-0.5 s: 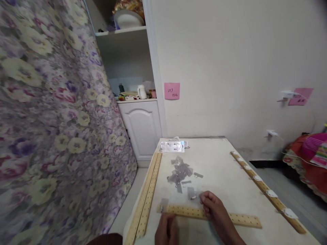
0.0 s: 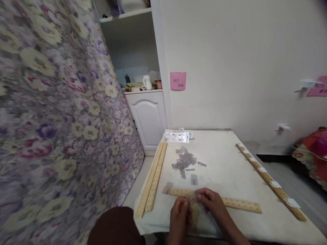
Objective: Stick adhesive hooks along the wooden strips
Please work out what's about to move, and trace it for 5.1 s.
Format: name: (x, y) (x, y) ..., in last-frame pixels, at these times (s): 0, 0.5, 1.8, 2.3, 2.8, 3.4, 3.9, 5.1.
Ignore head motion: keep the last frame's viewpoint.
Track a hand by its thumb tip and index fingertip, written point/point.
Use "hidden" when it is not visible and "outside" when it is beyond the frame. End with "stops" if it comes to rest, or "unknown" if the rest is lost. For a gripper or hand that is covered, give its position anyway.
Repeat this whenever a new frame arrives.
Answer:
clear adhesive hook: (193, 197) (190, 197) (183, 191) stops
left hand: (188, 200)/(187, 208) (187, 203)/(186, 210) (183, 195)/(184, 201) (183, 195)/(185, 201) (184, 195)/(187, 200) (184, 195)/(187, 202) (184, 196)/(187, 202) (181, 195)/(187, 205)
right hand: (197, 195)/(196, 196) (195, 193)/(192, 194) (188, 190)/(184, 187) (189, 191)/(184, 189) (189, 192)/(184, 189) (188, 192)/(184, 189) stops

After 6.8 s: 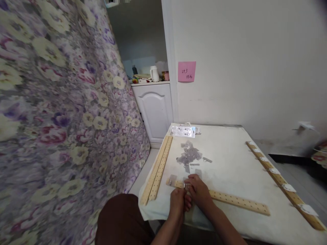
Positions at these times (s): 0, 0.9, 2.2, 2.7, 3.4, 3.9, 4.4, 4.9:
perforated wooden strip: (217, 195) (217, 195) (214, 192) (210, 193) stops
clear adhesive hook: (198, 173) (198, 173) (198, 173) (198, 173) (199, 173) (204, 172) (203, 183) (198, 184)
left hand: (187, 189)/(189, 194) (187, 187)/(190, 196) (188, 191)/(188, 194) (189, 193)/(189, 195) (191, 193)/(191, 197) (196, 193)/(195, 197) (203, 189)/(203, 195) (198, 189)/(197, 197)
right hand: (191, 186)/(185, 182) (189, 185)/(184, 183) (205, 192)/(203, 188) (202, 193)/(200, 189) (202, 178)/(200, 174) (205, 178)/(205, 181) (204, 188)/(204, 192) (207, 187)/(202, 182)

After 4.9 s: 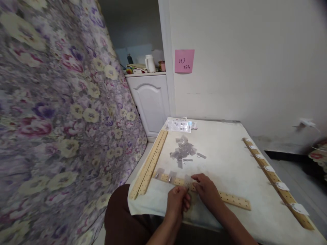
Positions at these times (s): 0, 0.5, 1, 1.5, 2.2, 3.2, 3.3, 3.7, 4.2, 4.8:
right hand: (197, 184)/(193, 179) (194, 185)/(189, 180) (193, 185)/(188, 180) (191, 185)/(188, 180) (191, 185)/(188, 181) (190, 184)/(187, 182) (190, 184)/(187, 182) (190, 184)/(187, 182) (190, 183)/(188, 180) (199, 182)/(194, 177)

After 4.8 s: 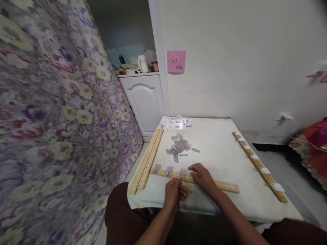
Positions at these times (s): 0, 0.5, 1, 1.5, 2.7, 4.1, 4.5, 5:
clear adhesive hook: (196, 150) (196, 150) (195, 146) (194, 147) (198, 166) (197, 175) stops
left hand: (181, 180)/(182, 184) (182, 184)/(182, 187) (183, 182)/(181, 187) (182, 183)/(182, 187) (200, 175)/(197, 177) (195, 181)/(195, 185) stops
right hand: (193, 173)/(189, 169) (200, 155)/(198, 154) (200, 149)/(199, 147) (200, 147)/(199, 147) unknown

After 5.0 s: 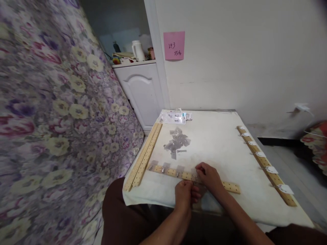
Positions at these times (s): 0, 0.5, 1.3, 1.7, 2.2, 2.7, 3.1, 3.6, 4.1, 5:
clear adhesive hook: (182, 151) (182, 151) (182, 151) (182, 151) (182, 151) (182, 151) (182, 151) (182, 151) (188, 155) (201, 165)
left hand: (192, 181)/(192, 183) (191, 181)/(193, 184) (193, 180)/(193, 184) (193, 181)/(193, 184) (193, 180)/(193, 184) (193, 183)/(194, 186) (192, 183)/(193, 186) (182, 159)/(183, 162) (183, 151)/(185, 152) (201, 165)/(200, 163)
right hand: (200, 171)/(197, 170) (199, 172)/(198, 171) (198, 177)/(197, 170) (198, 176)/(197, 171) (197, 177)/(197, 172) (199, 173)/(198, 168) (207, 186)/(205, 176) (209, 173)/(207, 170) (210, 171)/(208, 169) (213, 175)/(210, 165)

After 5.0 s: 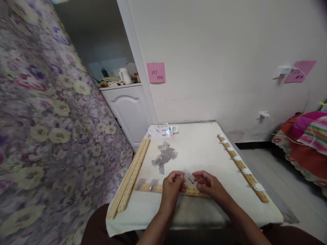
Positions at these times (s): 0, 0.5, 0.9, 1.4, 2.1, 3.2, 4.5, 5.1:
clear adhesive hook: (188, 178) (200, 183) (200, 188) stops
left hand: (185, 176)/(185, 175) (190, 179)/(192, 175) (199, 203)/(200, 204) (203, 198)/(205, 200) (202, 197)/(205, 199) stops
right hand: (196, 185)/(194, 176) (200, 178)/(203, 182) (201, 182)/(202, 183) (203, 183)/(203, 185) (204, 183)/(203, 184) (204, 190)/(203, 183) (205, 191)/(204, 185) (206, 185)/(205, 179)

